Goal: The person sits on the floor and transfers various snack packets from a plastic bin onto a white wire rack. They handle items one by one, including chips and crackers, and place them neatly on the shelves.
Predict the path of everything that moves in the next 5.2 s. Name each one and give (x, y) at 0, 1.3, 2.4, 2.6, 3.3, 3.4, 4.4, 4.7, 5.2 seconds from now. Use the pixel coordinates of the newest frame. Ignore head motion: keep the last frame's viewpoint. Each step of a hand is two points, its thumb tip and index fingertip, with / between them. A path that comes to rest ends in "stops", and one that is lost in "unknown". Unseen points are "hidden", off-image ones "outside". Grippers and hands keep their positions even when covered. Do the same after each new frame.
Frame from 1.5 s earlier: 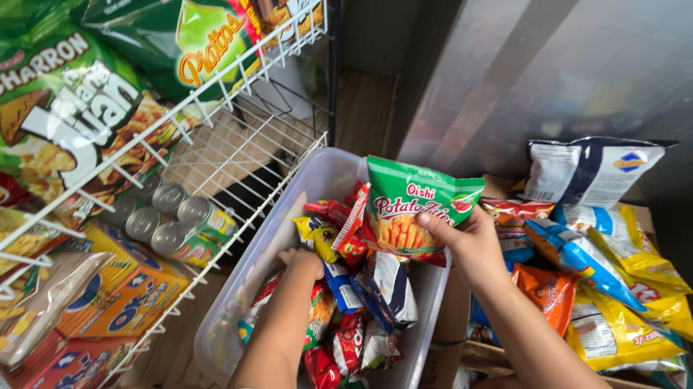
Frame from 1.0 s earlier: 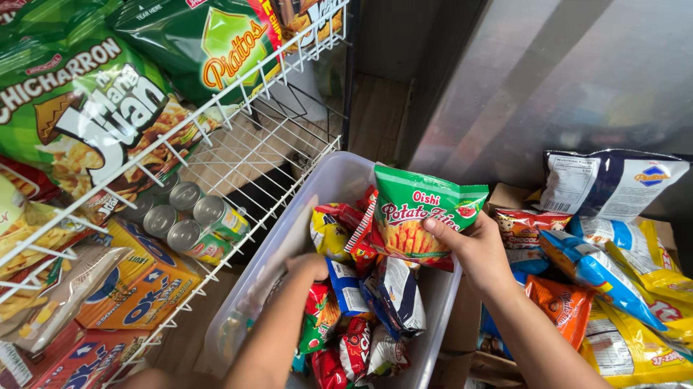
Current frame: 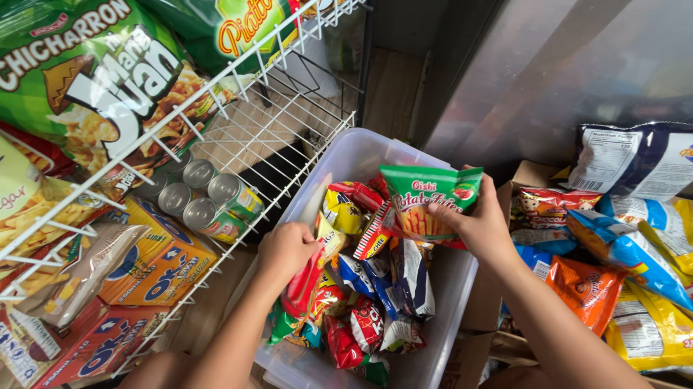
green Oishi Potato Fries packet: (426, 203) (420, 179) (439, 177) (442, 176) (406, 254) stops
small pale yellow Oishi Cracklings packet: (322, 246) (412, 216) (420, 214) (420, 213) (420, 209) (421, 208) (409, 192) (387, 154) (378, 60)
small pale yellow Oishi Cracklings packet: hidden hidden hidden hidden (340, 232) (338, 233) (274, 271) stops
blue and white snack packet: (357, 277) hidden (353, 258) (345, 257) (370, 283) (370, 283) hidden hidden hidden
red and green snack packet: (303, 297) (315, 253) (315, 253) (315, 253) hidden hidden hidden hidden hidden
red and white snack packet: (366, 323) (366, 323) (366, 323) (383, 314) (341, 317) (341, 317) hidden hidden hidden
left hand: (321, 245)/(308, 245) (384, 266)/(379, 261) (355, 280)/(358, 276) (355, 287)/(355, 288) (288, 247)/(288, 238) (292, 246)/(292, 233) (373, 196)/(371, 183) (354, 164)/(353, 141) (335, 68)/(326, 34)
right hand: (433, 206)/(462, 171) (418, 231)/(431, 195) (427, 232)/(438, 196) (428, 230)/(440, 195) (429, 226)/(441, 198) (428, 225)/(441, 195) (423, 213)/(418, 184) (423, 169)/(429, 116) (442, 44)/outside

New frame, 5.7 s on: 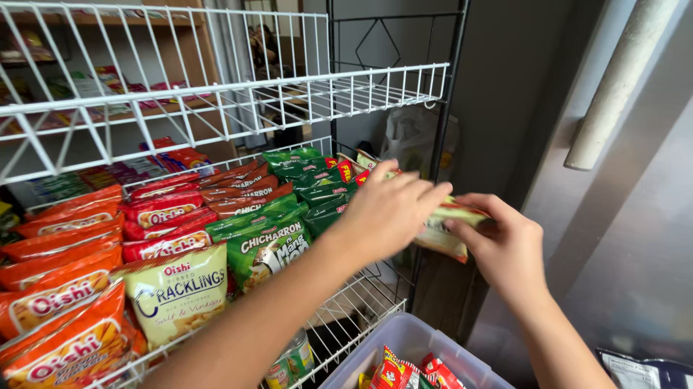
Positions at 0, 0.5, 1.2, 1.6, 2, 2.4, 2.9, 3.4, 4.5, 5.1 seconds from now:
small pale yellow Oishi Cracklings packet: (444, 227) (373, 149) (335, 129) (341, 136) (346, 139) (347, 162) (342, 154) stops
small pale yellow Oishi Cracklings packet: (354, 370) (354, 370) (354, 370) (354, 370) (354, 370) (354, 370) (354, 370) (354, 370) (354, 370) outside
left hand: (424, 226)/(444, 187) (351, 155)/(356, 141) (333, 118)/(334, 107) (348, 124)/(350, 119) (350, 126)/(352, 123) (342, 158)/(346, 158) (350, 134)/(349, 133) (384, 158)/(388, 157) (367, 386)/(367, 378) outside
right hand: (451, 225)/(461, 202) (436, 200)/(437, 179) (429, 189)/(436, 181) (428, 191)/(435, 184) (426, 191)/(433, 184) (428, 189)/(435, 182) (428, 192)/(435, 184) (434, 245)/(438, 224) outside/(391, 380) outside

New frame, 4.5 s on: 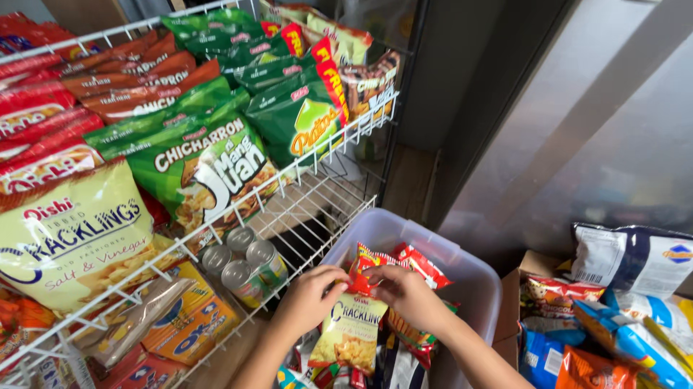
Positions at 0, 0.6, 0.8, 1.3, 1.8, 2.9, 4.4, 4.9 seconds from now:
small pale yellow Oishi Cracklings packet: (350, 330) (347, 337) (347, 330) (365, 287) (417, 219) outside outside outside
red packet with striped edges: (370, 268) (365, 272) (363, 271) (361, 273) (358, 275) hidden hidden hidden
left hand: (345, 285)/(344, 277) (342, 305)/(331, 304) (350, 305)/(339, 295) (357, 253)/(355, 241) (434, 186)/(428, 175) (306, 1)/outside outside outside
right hand: (377, 292)/(368, 275) (361, 328)/(369, 303) (361, 327)/(371, 299) (374, 287)/(377, 256) (435, 234)/(439, 193) (365, 37)/outside (291, 10)/(296, 11) (296, 5)/(304, 1)

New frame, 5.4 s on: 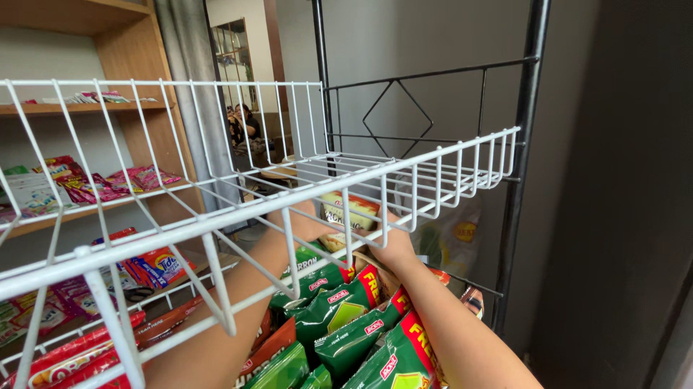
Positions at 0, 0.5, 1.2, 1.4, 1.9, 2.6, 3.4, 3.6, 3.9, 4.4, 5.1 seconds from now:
small pale yellow Oishi Cracklings packet: (350, 220) (346, 221) (336, 226) (338, 227) (332, 229) (327, 240) (352, 244) stops
left hand: (334, 233)/(303, 200) (333, 266)/(323, 262) (308, 260)/(308, 250) (311, 262)/(305, 252) (310, 245)/(297, 241) (312, 252)/(308, 243) (328, 234)/(331, 221) (332, 233)/(336, 219) (338, 264)/(348, 250) (448, 358)/(445, 341) outside
right hand: (356, 235)/(372, 212) (356, 229)/(366, 195) (350, 239)/(341, 213) (352, 259)/(343, 225) (353, 249)/(339, 238) (345, 248)/(339, 244) (378, 230)/(372, 221) (400, 237)/(396, 227) (459, 293)/(450, 281) outside/(569, 378) outside

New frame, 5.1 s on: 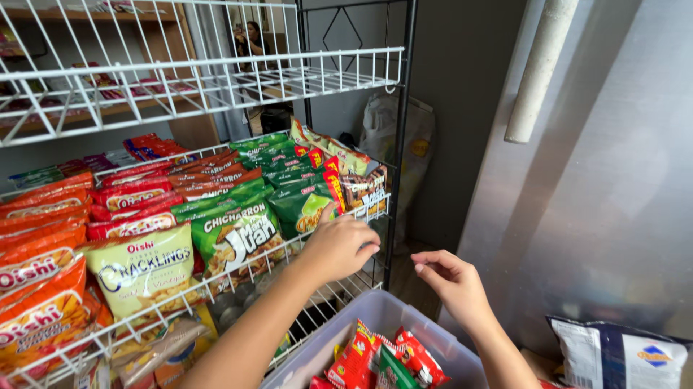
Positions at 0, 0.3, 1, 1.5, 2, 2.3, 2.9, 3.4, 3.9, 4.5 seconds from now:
green Oishi Potato Fries packet: (394, 373) (394, 373) (394, 373) (388, 387) (392, 385) outside outside outside outside outside
small navy Piattos packet: hidden outside outside outside outside outside (347, 379) (345, 381) (313, 369) outside
left hand: (374, 249)/(372, 247) (350, 312)/(340, 307) outside/(294, 383) outside outside outside (340, 369)/(340, 362) (334, 364)/(341, 349) (309, 349)/(315, 333) (321, 387)/(316, 366)
right hand: (419, 267)/(414, 259) (424, 294)/(429, 309) (416, 367)/(418, 355) outside/(402, 347) outside/(404, 362) outside/(402, 371) outside/(372, 361) (396, 368)/(397, 361) outside outside

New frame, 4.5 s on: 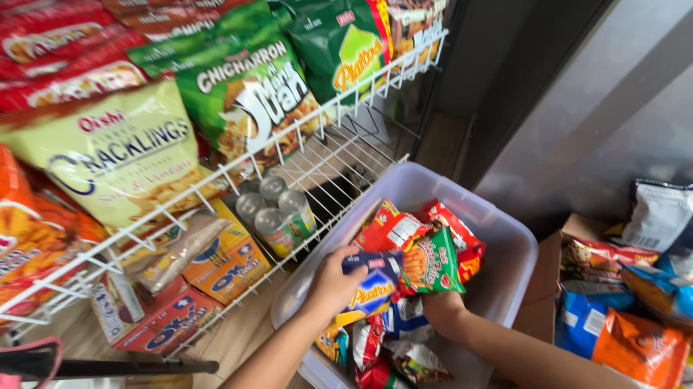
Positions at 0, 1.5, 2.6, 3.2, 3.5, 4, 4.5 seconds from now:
small navy Piattos packet: (368, 286) (369, 307) hidden hidden hidden hidden hidden
brown and orange Mang Juan packet: hidden (416, 217) (490, 89) (494, 15) outside (430, 2) outside
left hand: (366, 269)/(356, 250) (397, 232)/(391, 209) (419, 39)/(432, 32) (393, 28)/(395, 20) (378, 40)/(392, 2) (388, 34)/(400, 6) (376, 16)/(385, 6)
right hand: (436, 315)/(431, 298) (442, 240)/(440, 209) (503, 82)/(505, 76) (514, 29)/outside outside (451, 8)/outside (411, 19)/outside

